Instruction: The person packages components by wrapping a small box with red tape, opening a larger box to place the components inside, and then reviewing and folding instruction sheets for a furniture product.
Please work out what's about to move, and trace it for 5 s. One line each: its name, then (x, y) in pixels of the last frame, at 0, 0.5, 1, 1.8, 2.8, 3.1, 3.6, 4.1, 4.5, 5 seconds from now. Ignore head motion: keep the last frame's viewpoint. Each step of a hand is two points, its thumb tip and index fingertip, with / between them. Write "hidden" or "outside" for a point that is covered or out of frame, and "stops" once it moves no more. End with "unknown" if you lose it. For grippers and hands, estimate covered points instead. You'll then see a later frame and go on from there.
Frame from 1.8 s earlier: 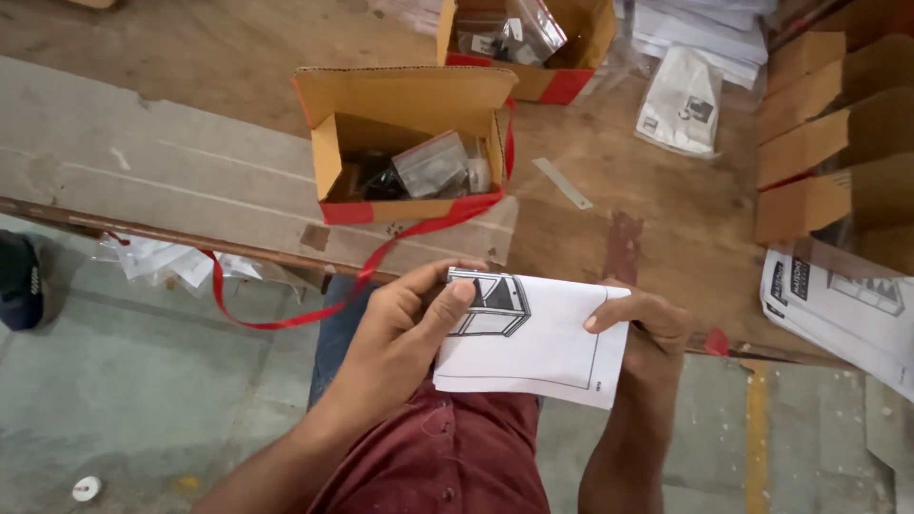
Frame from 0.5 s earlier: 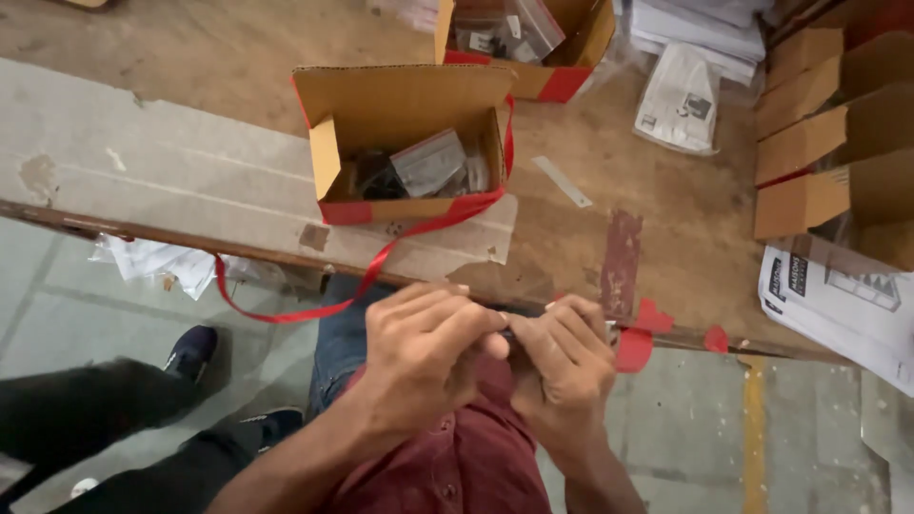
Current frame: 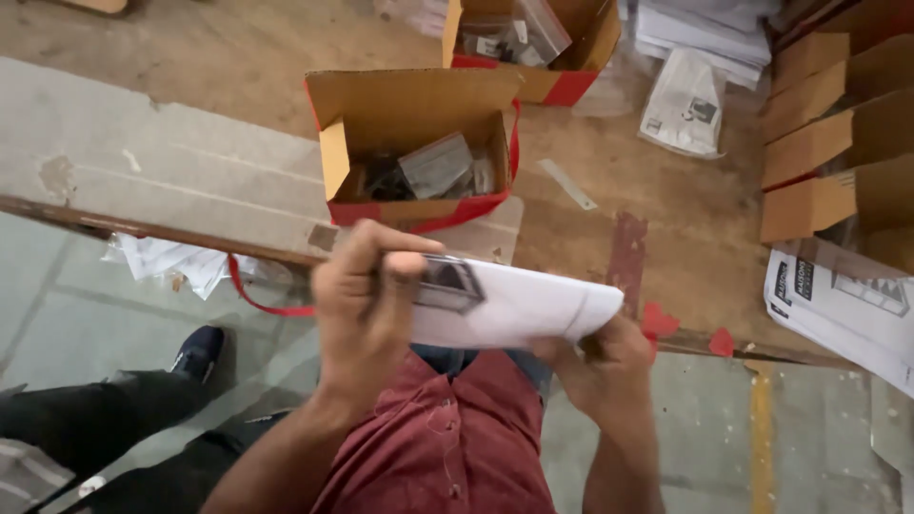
folded white instruction sheet: (507, 304) (518, 310) (517, 337) (500, 311) (469, 298) (526, 271) (533, 264) (388, 152) (371, 162) (380, 173)
small cardboard box with red tape bands: (417, 161) (417, 161) (417, 161) (417, 161) (417, 161) (417, 161) (401, 161) (397, 154) (389, 136) (377, 138)
left hand: (419, 248)/(427, 254) (455, 311)/(473, 280) (437, 336)/(479, 322) (461, 349)/(486, 323) (423, 307)/(431, 288) (496, 251)/(475, 169) (457, 253)/(417, 198) (361, 241)/(342, 206) (349, 216)/(319, 153) (342, 215)/(324, 171)
right hand: (554, 324)/(572, 296) (559, 296)/(557, 272) (570, 323)/(559, 303) (544, 301)/(543, 274) (507, 302)/(503, 273) (556, 285)/(564, 267) (580, 275)/(585, 256) (431, 135)/(441, 129) (399, 159)/(402, 146) (451, 142)/(484, 81)

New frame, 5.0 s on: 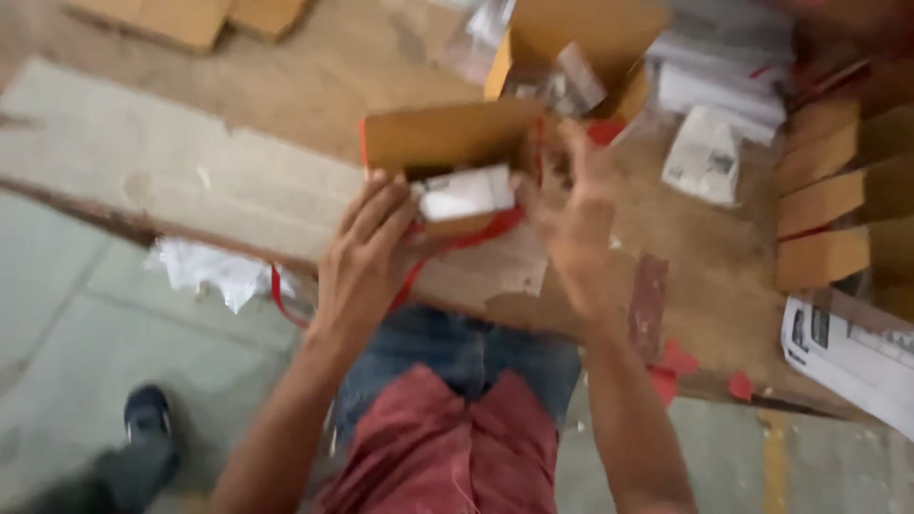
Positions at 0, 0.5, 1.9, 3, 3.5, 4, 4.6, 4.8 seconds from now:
small cardboard box with red tape bands: (457, 174) (467, 190) (472, 203) (462, 197) (466, 195) (474, 199) (478, 200) (485, 197)
left hand: (419, 237)/(412, 198) (441, 238)/(427, 212) (433, 253)/(431, 222) (436, 221)/(440, 203) (441, 232)/(463, 211) (453, 246)/(464, 215) stops
right hand: (521, 183)/(556, 136) (511, 223)/(517, 191) (517, 231)/(513, 220) (518, 203)/(522, 178) (521, 204)/(524, 175) (528, 227)/(526, 184) (577, 218)/(608, 170) (656, 244)/(668, 222)

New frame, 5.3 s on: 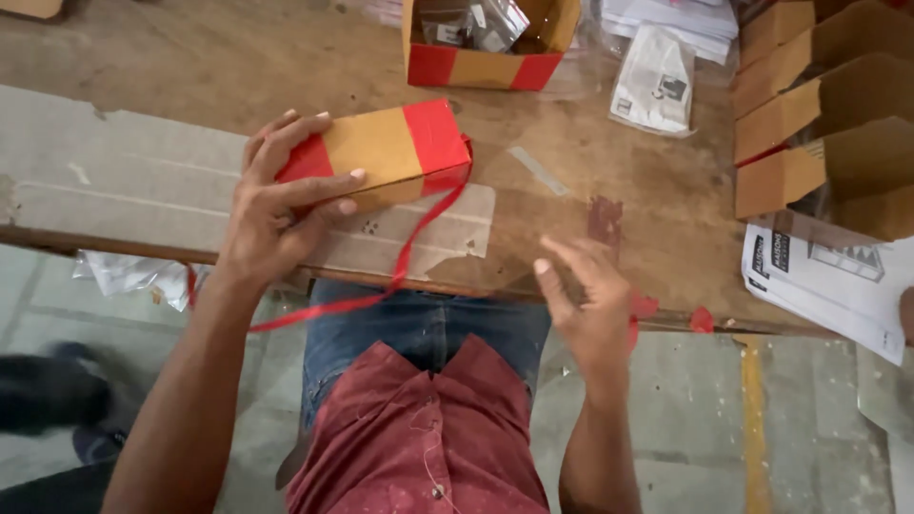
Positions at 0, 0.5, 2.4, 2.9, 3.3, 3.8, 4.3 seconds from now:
small cardboard box with red tape bands: (371, 158) (373, 149) (310, 168) stops
roll of red tape: (628, 333) (618, 334) hidden hidden (398, 276) (423, 294) (474, 257)
left hand: (350, 212)/(355, 173) (348, 189)/(351, 172) (403, 325)/(360, 219) (419, 333)/(420, 307) (409, 309)/(405, 288) (399, 266)/(384, 291) (448, 186)/(447, 179)
right hand: (542, 261)/(550, 239) (593, 353)/(601, 337) unknown

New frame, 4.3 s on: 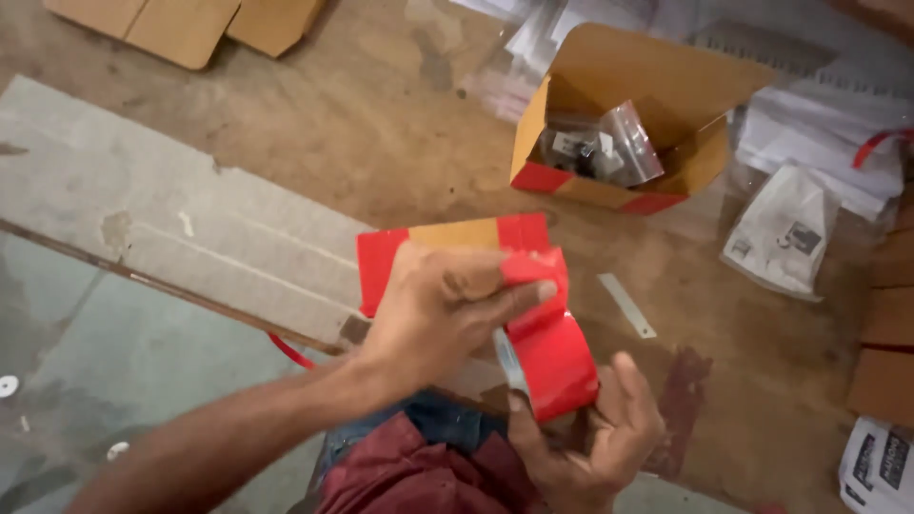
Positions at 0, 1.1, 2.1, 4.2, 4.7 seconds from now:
small cardboard box with red tape bands: (454, 246) (450, 247) (458, 252) (468, 216) (465, 217)
roll of red tape: (550, 366) (539, 310) (569, 284) hidden (554, 303)
left hand: (541, 277)/(540, 264) (499, 180)/(496, 191) (535, 286)/(553, 161) (501, 270)/(578, 238) (497, 267)/(580, 240)
right hand: (514, 401)/(639, 361) (514, 308)/(556, 313) (582, 276)/(579, 271) unknown

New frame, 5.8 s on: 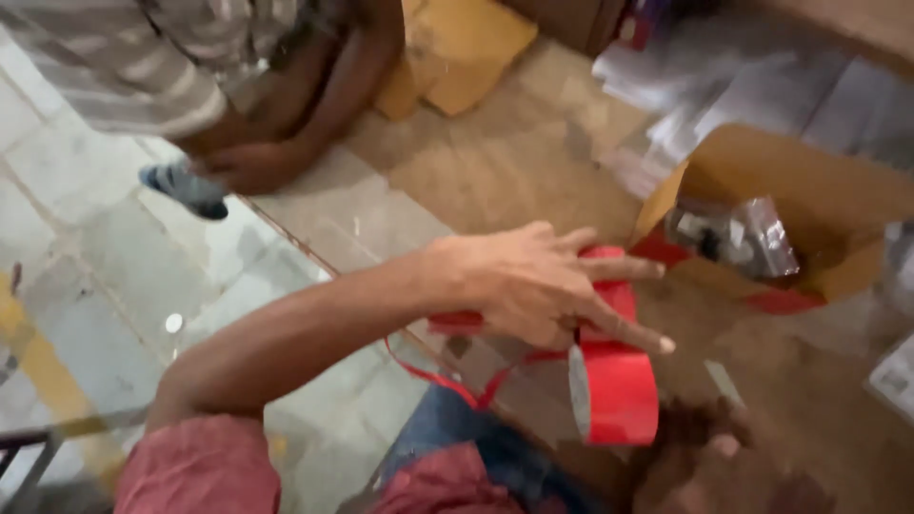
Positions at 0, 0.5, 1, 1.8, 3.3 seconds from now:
small cardboard box with red tape bands: (531, 297) (521, 311) (544, 338) (543, 346) (546, 308)
roll of red tape: (614, 393) (634, 417) (685, 437) (654, 354) (626, 405)
left hand: (561, 337)/(668, 355) (564, 353)/(697, 368) (585, 384)/(732, 369) (585, 346)/(661, 325) (572, 349)/(596, 235)

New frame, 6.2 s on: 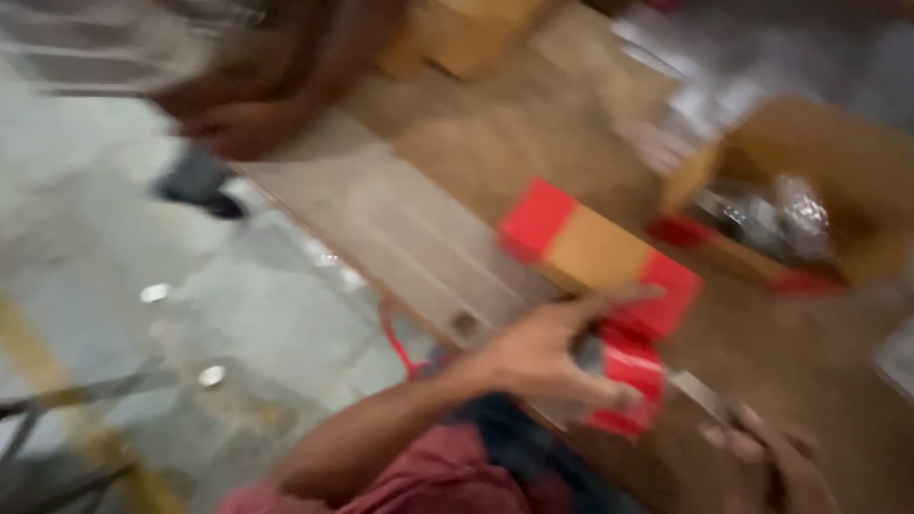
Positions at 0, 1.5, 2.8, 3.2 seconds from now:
roll of red tape: (618, 383) (606, 418) (597, 411) (596, 408)
metal cutter blade: hidden (655, 379) (658, 372) (774, 431)
left hand: (625, 403)/(651, 289) (603, 445)/(661, 328) (591, 444)/(617, 384) (587, 452)/(631, 374)

